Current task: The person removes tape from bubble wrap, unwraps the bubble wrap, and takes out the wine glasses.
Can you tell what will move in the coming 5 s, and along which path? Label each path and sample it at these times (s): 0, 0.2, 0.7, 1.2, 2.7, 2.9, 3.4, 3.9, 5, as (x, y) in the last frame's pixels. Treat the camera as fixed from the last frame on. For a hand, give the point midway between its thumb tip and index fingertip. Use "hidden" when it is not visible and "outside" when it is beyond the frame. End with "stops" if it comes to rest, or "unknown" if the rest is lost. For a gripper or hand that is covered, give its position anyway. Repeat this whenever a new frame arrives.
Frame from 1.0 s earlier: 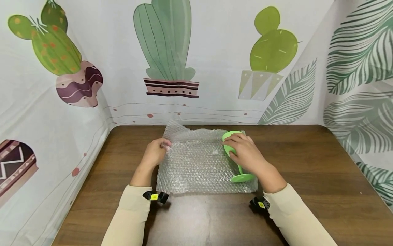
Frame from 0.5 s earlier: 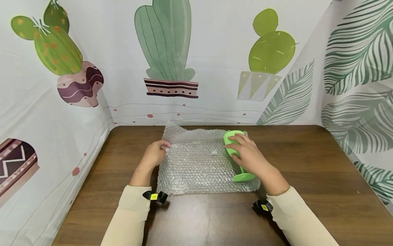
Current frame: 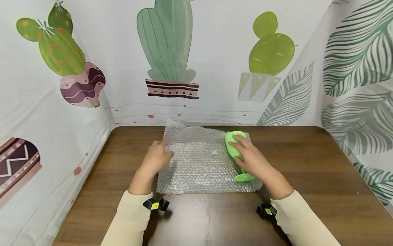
green plastic wine glass: (239, 154) (240, 154) (242, 154) (245, 154) (251, 153) (253, 152) (255, 152) (257, 150) (260, 146)
left hand: (171, 148) (180, 154) (186, 162) (185, 161) (183, 157) (183, 158) (182, 158) stops
right hand: (234, 151) (235, 150) (238, 151) (243, 150) (254, 148) (257, 147) (261, 148) (264, 149) (268, 150)

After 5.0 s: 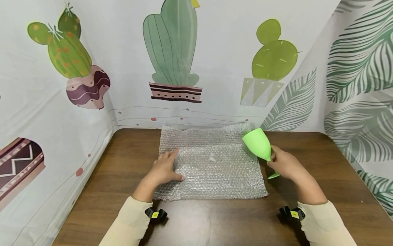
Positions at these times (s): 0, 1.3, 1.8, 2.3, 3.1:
green plastic wine glass: (262, 151) (272, 136) (276, 138) stops
right hand: (270, 154) (272, 146) (274, 146) (273, 147) (272, 150)

